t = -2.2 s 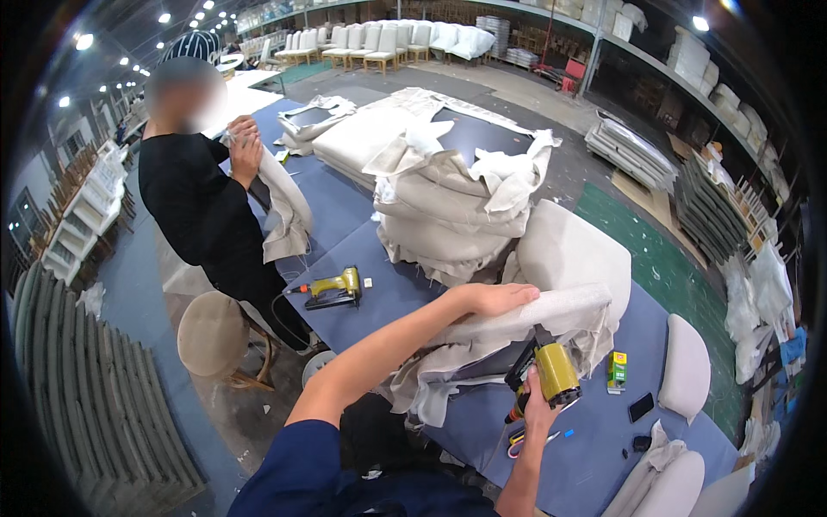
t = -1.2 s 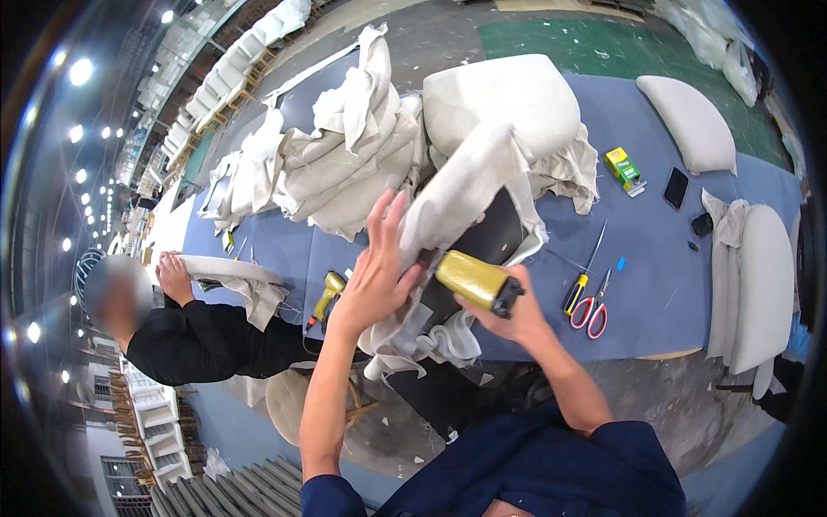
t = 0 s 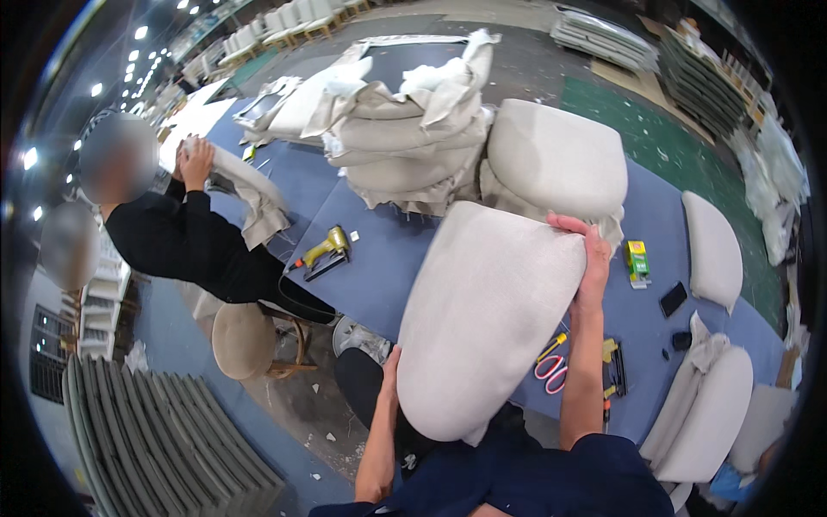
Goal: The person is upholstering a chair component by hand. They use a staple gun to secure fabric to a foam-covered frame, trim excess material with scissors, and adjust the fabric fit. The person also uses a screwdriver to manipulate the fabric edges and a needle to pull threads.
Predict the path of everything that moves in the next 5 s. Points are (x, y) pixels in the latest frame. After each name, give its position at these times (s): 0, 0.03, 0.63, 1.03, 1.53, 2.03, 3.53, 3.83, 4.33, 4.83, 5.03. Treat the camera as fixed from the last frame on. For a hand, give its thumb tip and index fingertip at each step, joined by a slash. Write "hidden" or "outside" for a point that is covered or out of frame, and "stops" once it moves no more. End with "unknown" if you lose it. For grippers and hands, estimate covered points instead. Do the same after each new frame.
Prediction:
beige upholstered seat cushion: (485, 317) (482, 312) (430, 317) (433, 322) (442, 301) (454, 268) (552, 232) (526, 243) (502, 289) (477, 270) (469, 267)
yellow-handled screwdriver: (554, 344) (554, 344) (554, 344) (554, 344) (554, 344) (554, 344) (554, 344) (554, 344) (554, 344) (557, 345) (575, 364)
left hand: (395, 348)/(412, 348) (392, 352)/(406, 350) (445, 379)/(421, 345) (442, 351)/(412, 313) (371, 319)/(367, 324) (492, 276)/(454, 225) (538, 194)/(521, 157) (538, 197)/(520, 167) (497, 240)/(489, 196) (497, 218)/(483, 156) (532, 216)/(503, 151)
right hand: (587, 228)/(555, 225) (584, 221)/(550, 219) (489, 300)/(505, 283) (470, 248)/(484, 240) (512, 242)/(514, 259) (500, 243)/(506, 231) (460, 202)/(487, 189) (444, 221)/(473, 176) (493, 334)/(527, 263) (549, 341)/(562, 341) (565, 373)/(566, 370)

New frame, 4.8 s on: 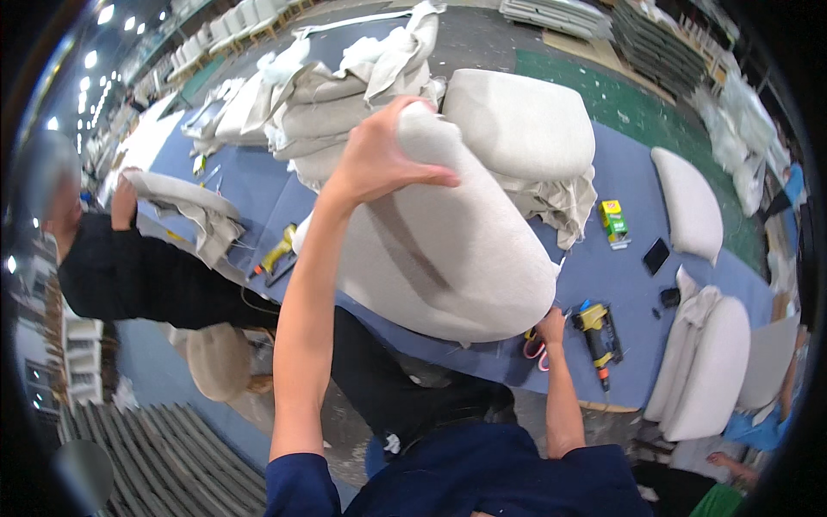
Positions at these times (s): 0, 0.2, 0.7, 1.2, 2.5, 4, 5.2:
beige upholstered seat cushion: (446, 246) (437, 244) (446, 250) (434, 262) (385, 323) (406, 283) (413, 289)
yellow-handled screwdriver: (543, 317) (567, 334) (661, 122) (672, 122) (561, 283) stops
red and white scissors: (538, 349) (538, 349) (538, 349) (538, 349) (539, 337) (525, 361) (489, 393)
left hand: (461, 181)/(437, 115) (502, 175)/(460, 109) (545, 196)/(506, 116) (543, 224)/(507, 134) (446, 361)/(450, 351) (477, 375)/(477, 341) (468, 363)/(468, 359)
right hand: (534, 313)/(547, 311) (557, 346)/(558, 342) (660, 113)/(643, 112) (661, 105)/(644, 98) (538, 328)/(549, 318) (511, 356)/(518, 375) (490, 387)/(490, 414)

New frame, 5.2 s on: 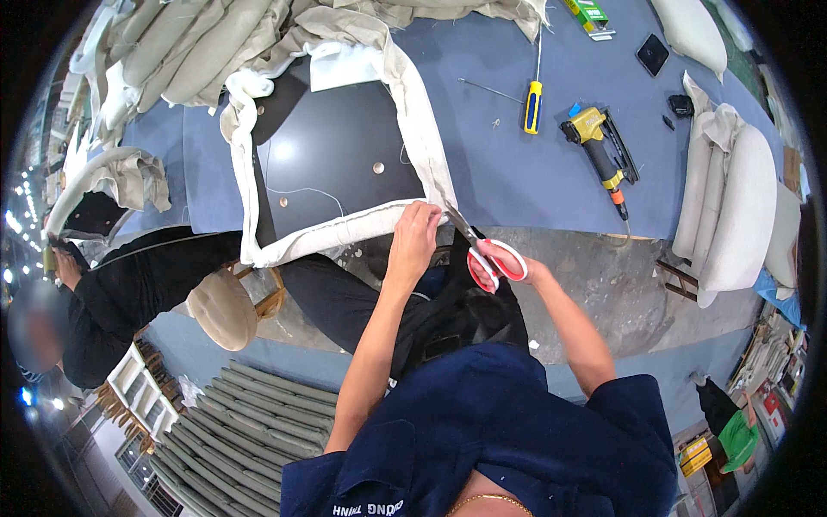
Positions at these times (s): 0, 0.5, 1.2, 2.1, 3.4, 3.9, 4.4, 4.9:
beige upholstered seat cushion: (336, 149) (333, 150) (321, 159) (322, 157) (171, 180) (191, 215) (238, 221) (177, 164)
red and white scissors: (478, 246) (467, 235) (484, 202) (535, 136) (510, 185) stops
left hand: (439, 215)/(437, 209) (434, 212)/(431, 211) (441, 210)/(443, 210) (351, 241)/(311, 240) (127, 110)/(133, 106) (269, 210)/(211, 229) (296, 260)/(235, 251) (201, 205)/(138, 192)
right hand: (476, 238)/(486, 272) (460, 226)/(473, 257) (459, 196)/(487, 223) (535, 153)/(543, 133) (127, 127)/(111, 77) (94, 157)/(103, 139) outside/(305, 1) outside

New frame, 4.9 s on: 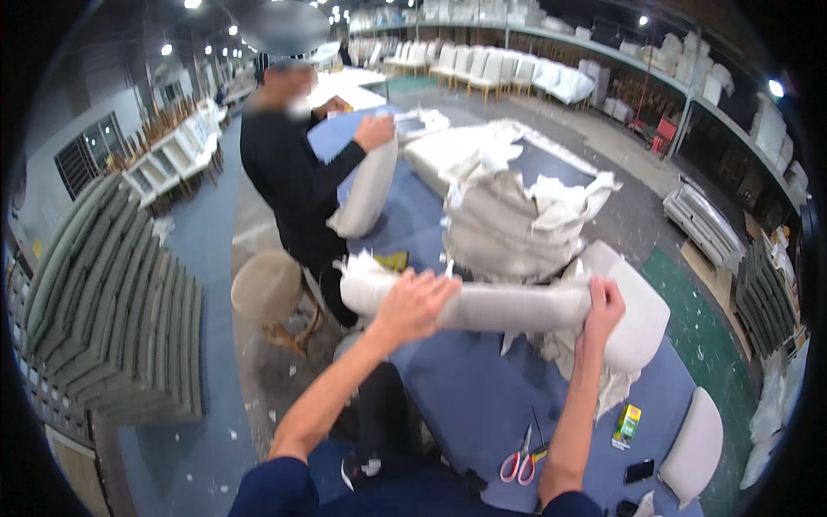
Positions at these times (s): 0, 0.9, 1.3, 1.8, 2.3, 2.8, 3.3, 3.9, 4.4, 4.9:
beige upholstered seat cushion: (472, 304) (472, 364) (455, 373) (459, 379) (480, 375) (485, 377) (484, 373) (480, 368) (473, 365) (466, 362)
red and white scissors: (522, 459) (525, 455) (520, 482) (526, 462) (534, 460) stops
left hand: (448, 320)/(458, 285) (459, 448)/(473, 432) (468, 449)/(465, 443) (464, 451)/(473, 447) (494, 436)/(500, 433) (490, 434)/(497, 434) (499, 434)/(504, 431) (503, 432)/(503, 428) (507, 431)/(508, 428) (512, 433)/(512, 431)
right hand: (594, 282)/(590, 291) (514, 471)/(528, 466) (505, 477)/(514, 489) (524, 474)/(535, 460) (479, 444)/(498, 440) (490, 438)/(503, 433) (495, 437)/(501, 434) (495, 437)/(499, 435) (504, 454)/(511, 449) (539, 506)/(563, 497)

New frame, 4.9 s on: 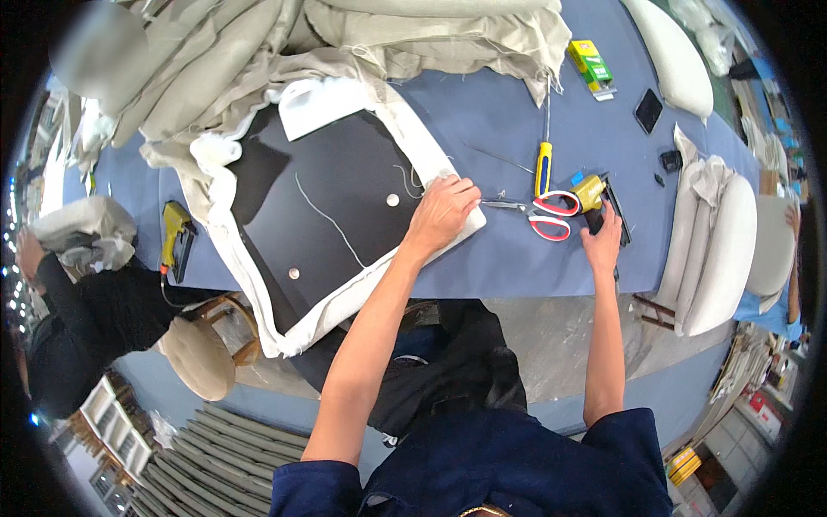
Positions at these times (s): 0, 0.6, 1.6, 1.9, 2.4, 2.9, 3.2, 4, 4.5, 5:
beige upholstered seat cushion: (329, 207) (322, 193) (325, 207) (324, 212) (325, 211) (310, 203) (304, 207) (203, 241) (213, 264) (258, 281)
yellow pneumatic staple gun: (600, 209) (646, 224) (529, 242) (519, 238) (509, 231) (602, 207) (604, 196) (620, 213) (636, 233) (636, 233)
left hand: (480, 204)/(477, 201) (487, 196)/(483, 190) (480, 195)/(478, 190) (476, 192)/(475, 190) (477, 193)/(477, 187) (397, 281)/(397, 244) (402, 247)/(407, 219) (264, 262)/(211, 212) (163, 168)/(150, 128) (141, 183)/(138, 200)
right hand: (590, 228)/(603, 198) (637, 208)/(640, 203) (511, 236)/(519, 216) (501, 236)/(507, 216) (493, 236)/(499, 219) (586, 210)/(593, 198) (576, 197)/(587, 174) (430, 150)/(412, 37) (392, 264)/(403, 68) (414, 378)/(380, 321)

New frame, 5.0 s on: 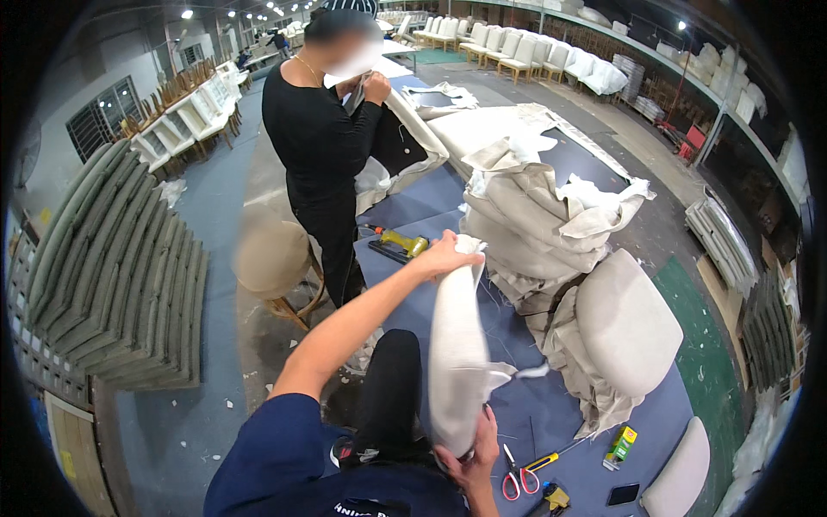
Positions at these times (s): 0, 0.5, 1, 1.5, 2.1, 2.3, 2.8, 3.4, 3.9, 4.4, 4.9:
beige upholstered seat cushion: (459, 349) (422, 343) (516, 335) (533, 341) (527, 346) (507, 352) (523, 337) (534, 349) (534, 346) (526, 346) (517, 342)
yellow-handled screwdriver: (553, 458) (553, 458) (553, 458) (553, 458) (550, 458) (554, 460) (570, 438) (544, 417) (550, 421) (568, 425) (542, 399)
left hand: (480, 259)/(453, 241) (424, 268)/(419, 242) (523, 329)/(527, 276) (509, 340)/(524, 282) (572, 334)/(586, 299) (575, 330)/(583, 295) (563, 298)/(568, 271) (545, 300)/(557, 271) (545, 302)/(556, 270) (547, 308)/(558, 277) (555, 300)/(556, 270)
right hand: (445, 440)/(476, 410) (467, 417)/(453, 420) (558, 391)/(550, 395) (586, 342)/(608, 320) (539, 462)/(555, 461) (543, 459)/(554, 461) (561, 438)/(570, 429) (526, 442)/(551, 426) (529, 450)/(556, 432) (554, 453)/(576, 434) (531, 421)/(548, 405)

